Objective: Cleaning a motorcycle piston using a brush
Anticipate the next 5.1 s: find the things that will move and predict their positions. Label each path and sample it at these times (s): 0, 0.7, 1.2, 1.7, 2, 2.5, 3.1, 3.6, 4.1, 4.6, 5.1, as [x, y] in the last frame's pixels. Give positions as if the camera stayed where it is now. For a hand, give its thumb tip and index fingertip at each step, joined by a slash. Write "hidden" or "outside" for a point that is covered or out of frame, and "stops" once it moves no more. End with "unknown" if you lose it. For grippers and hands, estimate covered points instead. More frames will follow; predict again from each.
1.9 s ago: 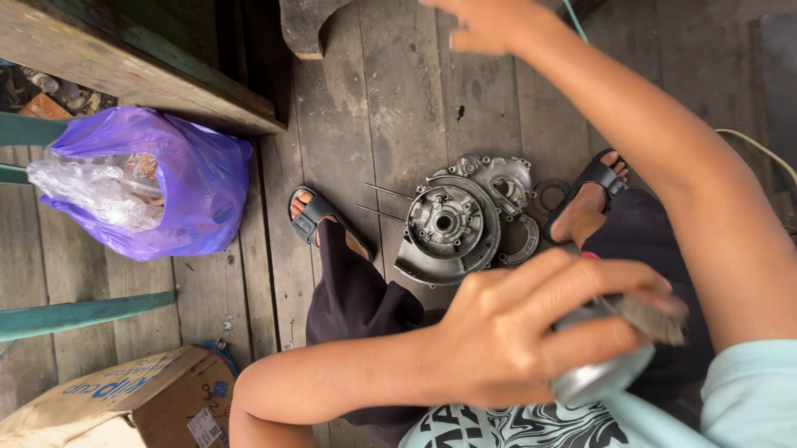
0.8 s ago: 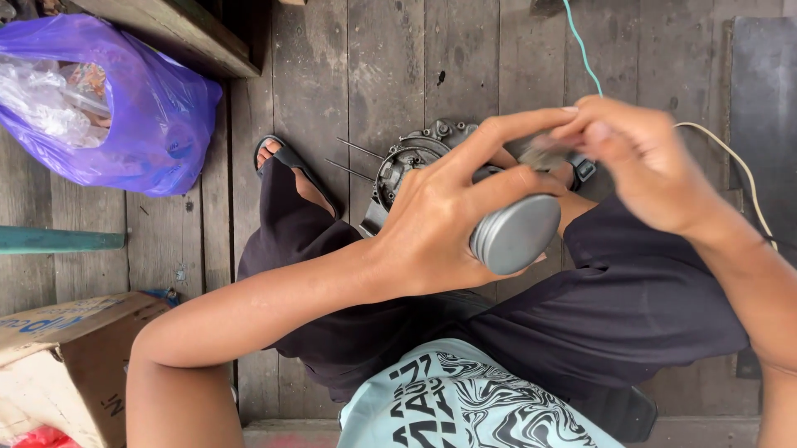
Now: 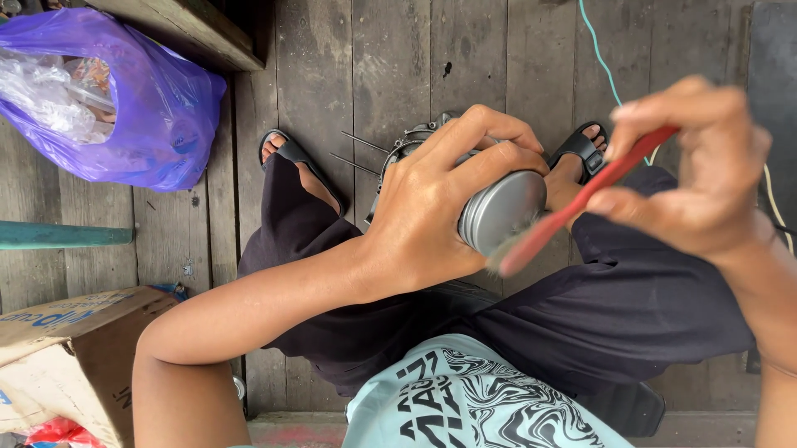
red-handled wire brush: [585, 199] [582, 205] [592, 189] [615, 155] [583, 193] [614, 152] [578, 193] [567, 202] [605, 158] [611, 155] [575, 202]
left hand: [539, 209]/[533, 176] [525, 229]/[533, 174] [533, 215]/[536, 174] [528, 223]/[535, 173] [529, 220]/[531, 175] [521, 227]/[530, 174] [522, 227]/[531, 179] [518, 224]/[529, 177] [524, 234]/[530, 178] [538, 259]/[531, 186] [533, 262]/[533, 185]
right hand: [593, 196]/[649, 104] [586, 207]/[654, 107] [594, 192]/[664, 84] [610, 169]/[692, 53] [586, 203]/[651, 87] [603, 173]/[689, 50] [578, 202]/[646, 90] [571, 215]/[636, 98] [600, 176]/[689, 51] [609, 176]/[707, 51] [579, 215]/[658, 101]

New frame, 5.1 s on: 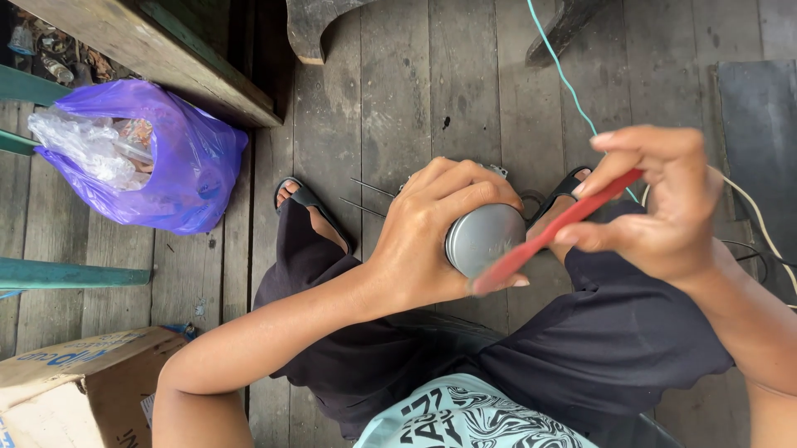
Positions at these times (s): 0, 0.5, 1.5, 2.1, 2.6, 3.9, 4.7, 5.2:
red-handled wire brush: [557, 229] [559, 224] [598, 180] [583, 225] [569, 244] [564, 253] [547, 261] [557, 246]
left hand: [522, 281]/[516, 212] [515, 281]/[516, 210] [516, 274]/[513, 210] [509, 277]/[510, 189] [512, 283]/[500, 210] [509, 266]/[492, 204] [501, 247]/[484, 202] [508, 254]/[503, 199]
right hand: [562, 241]/[617, 143] [564, 232]/[620, 132] [592, 196]/[682, 96] [581, 238]/[671, 140] [577, 250]/[651, 153] [575, 254]/[673, 166] [559, 257]/[648, 177] [567, 251]/[653, 162]

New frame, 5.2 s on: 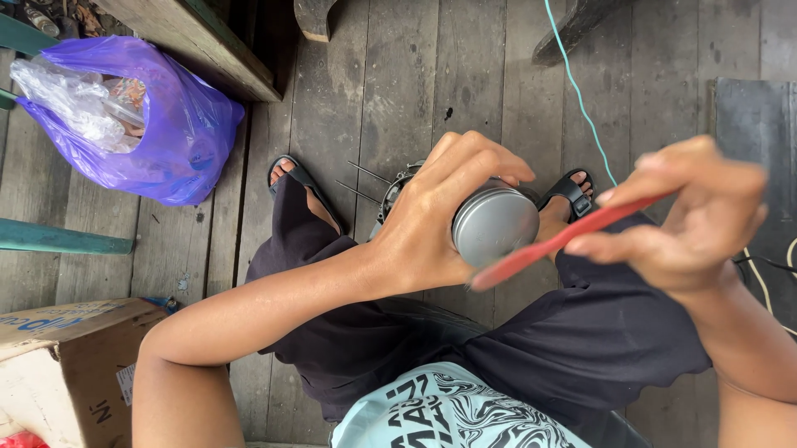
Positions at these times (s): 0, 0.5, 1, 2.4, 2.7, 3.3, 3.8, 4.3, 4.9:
red-handled wire brush: [567, 238] [604, 192] [612, 185] [568, 230] [616, 183] [565, 236] [572, 226] [606, 200] [588, 220]
left hand: [520, 242]/[524, 184] [519, 246]/[524, 193] [516, 252]/[527, 195] [516, 247]/[528, 198] [519, 250]/[527, 196] [522, 244]/[529, 200] [515, 252]/[527, 199] [520, 252]/[529, 200] [523, 250]/[531, 206]
right hand: [576, 244]/[675, 159] [595, 210]/[700, 121] [600, 203]/[711, 113] [567, 235]/[656, 157] [603, 198]/[717, 109] [565, 242]/[653, 165] [573, 234]/[663, 150] [599, 212]/[703, 123] [582, 232]/[677, 148]

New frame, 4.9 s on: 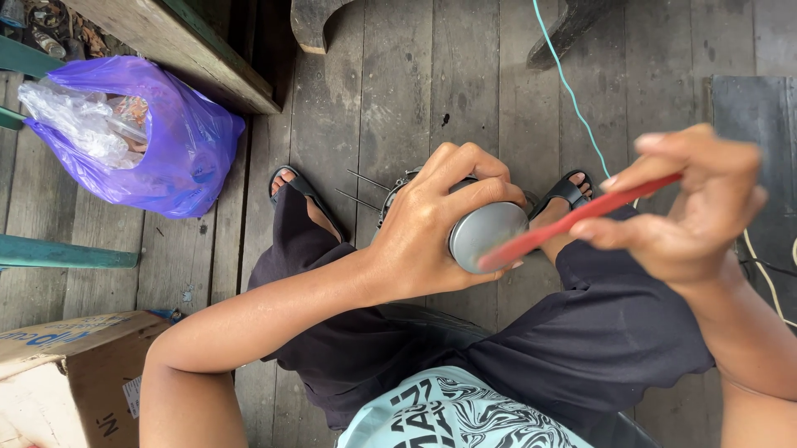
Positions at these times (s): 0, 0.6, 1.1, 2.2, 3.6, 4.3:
red-handled wire brush: [578, 218] [577, 215] [592, 190] [558, 235] [567, 225] [593, 203]
right hand: [573, 230]/[661, 144] [576, 222]/[661, 133] [584, 207]/[675, 116] [558, 242]/[630, 160] [565, 230]/[634, 152] [586, 220]/[669, 131]

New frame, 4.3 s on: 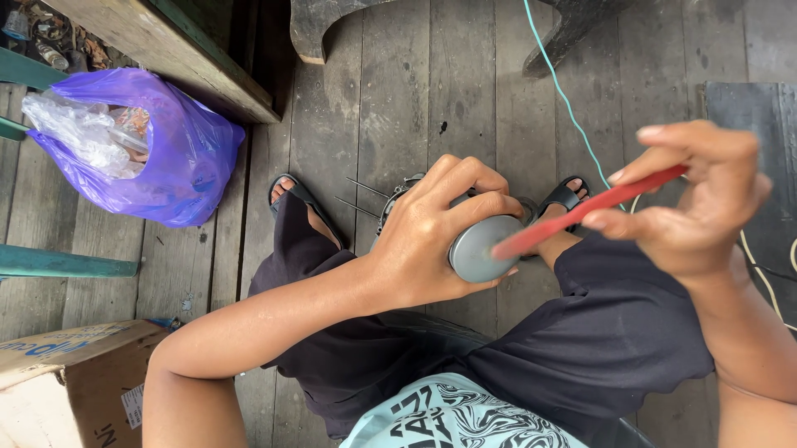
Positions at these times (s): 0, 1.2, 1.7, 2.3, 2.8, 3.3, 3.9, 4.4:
red-handled wire brush: [588, 209] [583, 199] [588, 200] [564, 232] [543, 247] [556, 240] [585, 201] [582, 201]
right hand: [581, 225]/[660, 138] [571, 216]/[648, 131] [575, 221]/[654, 134] [559, 245]/[622, 157] [543, 252]/[590, 173] [555, 243]/[613, 163] [578, 218]/[658, 118] [570, 219]/[660, 126]

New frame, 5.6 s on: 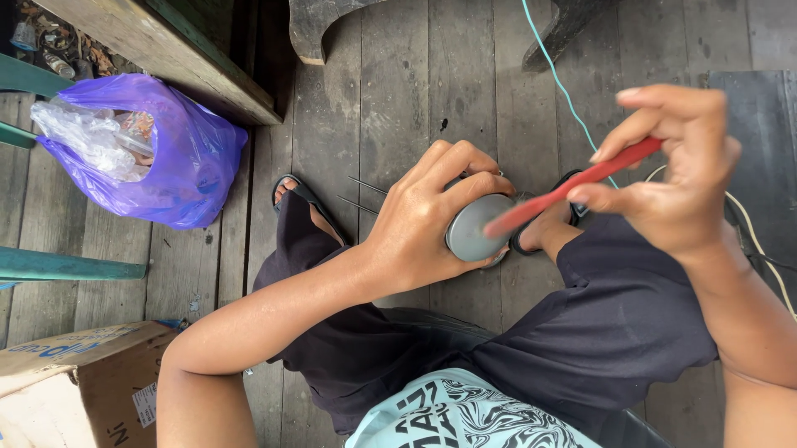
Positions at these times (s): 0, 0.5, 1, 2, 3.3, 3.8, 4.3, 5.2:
silver metal piston: [481, 228] [483, 250] [461, 203] [468, 235] [486, 224] [488, 195] [487, 208] [473, 213]
red-handled wire brush: [572, 188] [536, 158] [482, 135] [501, 178] [509, 156] [498, 158] [502, 155] [568, 139]
left hand: [492, 245]/[508, 193] [517, 298]/[530, 226] [502, 245]/[498, 183] [499, 271]/[493, 213] [519, 235]/[493, 180] [477, 178]/[488, 167] [511, 215]/[496, 168] [516, 257]/[502, 194]
right hand: [567, 203]/[637, 102] [563, 167]/[540, 136] [415, 357]/[407, 362] outside unknown

